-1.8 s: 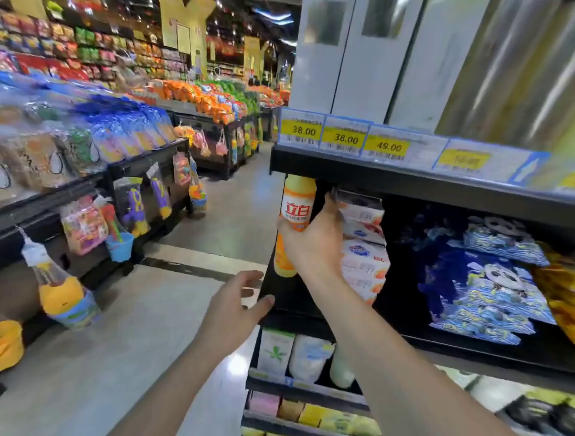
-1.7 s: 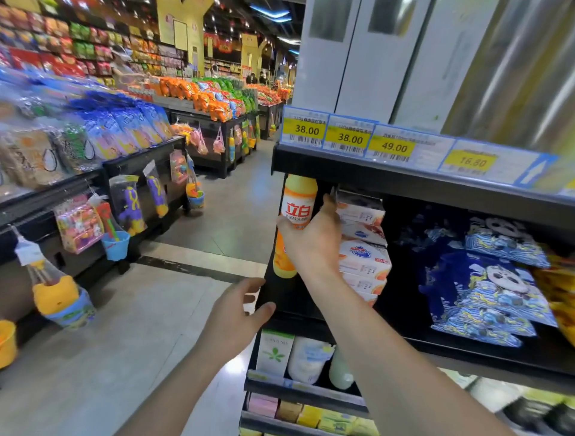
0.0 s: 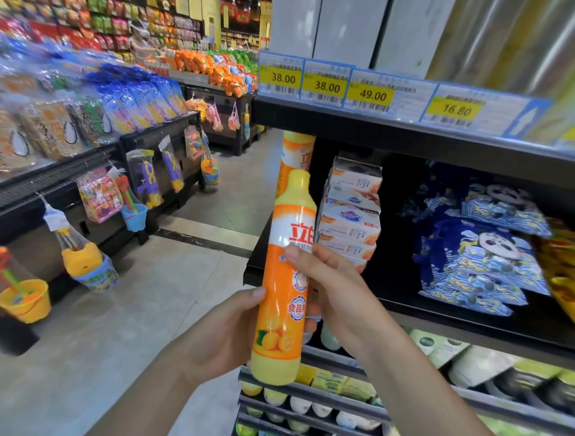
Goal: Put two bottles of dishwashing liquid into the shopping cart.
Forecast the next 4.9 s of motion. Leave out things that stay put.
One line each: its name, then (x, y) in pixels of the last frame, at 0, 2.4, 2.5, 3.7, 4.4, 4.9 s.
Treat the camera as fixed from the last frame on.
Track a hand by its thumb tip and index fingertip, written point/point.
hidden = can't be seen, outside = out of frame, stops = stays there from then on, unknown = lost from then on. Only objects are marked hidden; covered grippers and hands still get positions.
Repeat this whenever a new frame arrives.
orange and yellow dishwashing liquid bottle: (287, 279) (304, 274) (305, 273) (417, 229) (412, 227) (412, 227)
left hand: (270, 295)/(289, 290) (302, 316)/(310, 297) (297, 306)/(313, 290) (289, 275)/(277, 245) (281, 274)/(273, 243) (270, 275)/(261, 242)
right hand: (286, 256)/(283, 252) (302, 271)/(309, 228) (305, 274)/(310, 231) (394, 228)/(427, 212) (352, 260)/(404, 229) (269, 185)/(310, 155)

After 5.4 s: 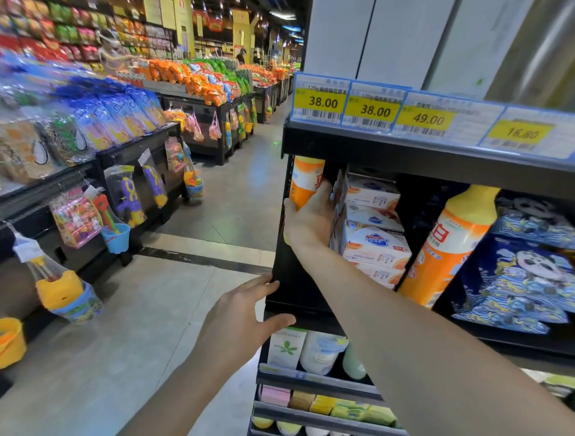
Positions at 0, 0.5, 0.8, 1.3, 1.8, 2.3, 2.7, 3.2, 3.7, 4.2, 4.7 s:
orange and yellow dishwashing liquid bottle: (305, 187) (299, 224) (297, 246) (313, 298) (331, 320) (347, 311) (362, 310) (362, 299) (356, 308) (377, 318) (528, 356)
left hand: (296, 312)/(279, 272) (285, 294)/(261, 259) (298, 295)/(287, 277) (312, 336)/(320, 312) (341, 355)/(343, 333) (368, 352)/(352, 325) (394, 360)/(356, 309) (371, 347)/(350, 317) (354, 353)/(354, 318) (387, 373)/(367, 326) (424, 316)/(426, 287)
right hand: (291, 197)/(322, 178) (281, 223)/(311, 204) (271, 253)/(305, 218) (296, 309)/(315, 261) (332, 324)/(316, 289) (343, 311)/(349, 250) (322, 304)/(357, 270) (347, 300)/(359, 261) (359, 313)/(343, 276) (358, 345)/(367, 281) (521, 366)/(509, 324)

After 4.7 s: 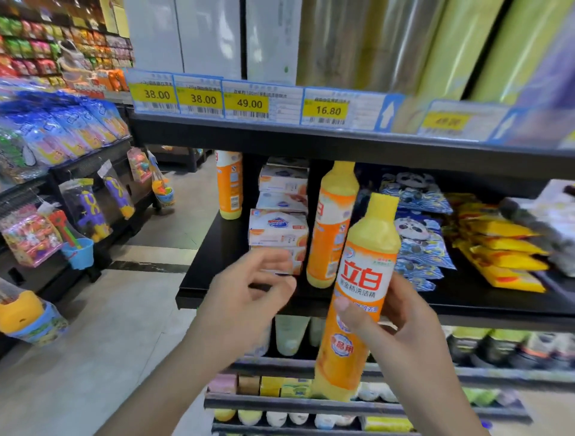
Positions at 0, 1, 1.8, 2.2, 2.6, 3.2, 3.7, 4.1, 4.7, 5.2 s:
orange and yellow dishwashing liquid bottle: (332, 225) (343, 245) outside outside hidden outside outside outside outside outside
orange and yellow dishwashing liquid bottle: (358, 299) (409, 321) outside hidden hidden hidden hidden outside outside outside
left hand: (291, 279)/(293, 254) (365, 222)/(342, 203) outside outside unknown
right hand: (340, 306)/(349, 276) (393, 317)/(397, 293) outside unknown

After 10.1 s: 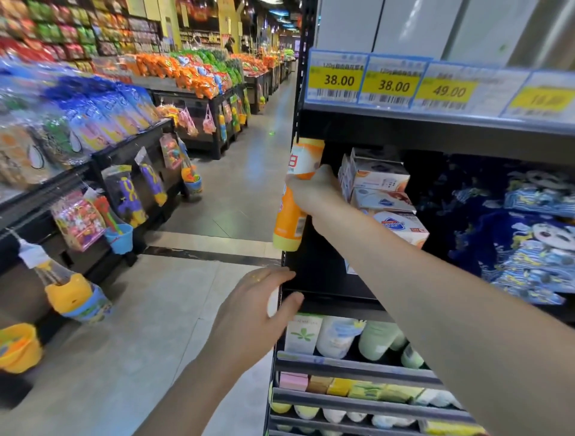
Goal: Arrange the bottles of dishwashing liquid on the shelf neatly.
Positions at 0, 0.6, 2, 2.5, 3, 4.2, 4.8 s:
orange and yellow dishwashing liquid bottle: (297, 191) (295, 269) (349, 308) (347, 304) (344, 287) (345, 267) (344, 288)
left hand: (298, 291)/(294, 265) (293, 291)/(290, 274) (358, 332)/(352, 302) unknown
right hand: (291, 172)/(312, 168) (278, 256)/(299, 231) (352, 295)/(359, 259) (360, 274)/(332, 276) (369, 261)/(338, 263) (315, 263)/(365, 218) (344, 277)/(339, 248)

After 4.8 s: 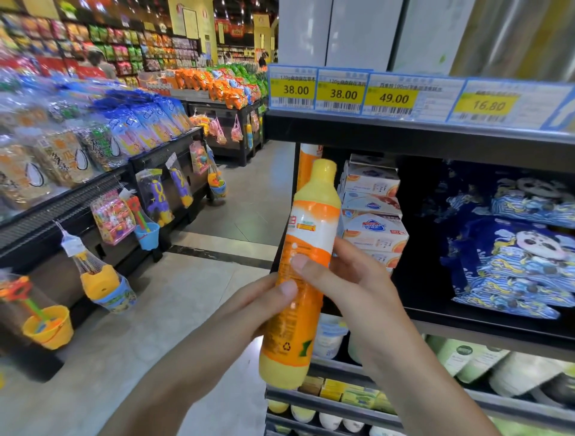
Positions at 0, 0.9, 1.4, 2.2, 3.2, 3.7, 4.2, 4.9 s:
orange and yellow dishwashing liquid bottle: (301, 274) (315, 296) (323, 276) (440, 232) (438, 221) stops
orange and yellow dishwashing liquid bottle: (308, 163) (308, 163) (308, 163) (308, 163) (308, 163) (291, 152) (289, 160) (245, 217)
left hand: (304, 287)/(311, 272) (304, 315)/(326, 311) (328, 313)/(322, 289) (315, 299)/(317, 261) (302, 298)/(300, 264) (282, 295)/(289, 256) (281, 294)/(288, 257) (247, 304)/(253, 280)
right hand: (295, 262)/(299, 238) (337, 264)/(291, 263) (302, 279)/(319, 241) (417, 235)/(450, 219) (298, 233)/(312, 199) (292, 166)/(325, 162) (298, 155)/(320, 159) (266, 209)/(281, 206)

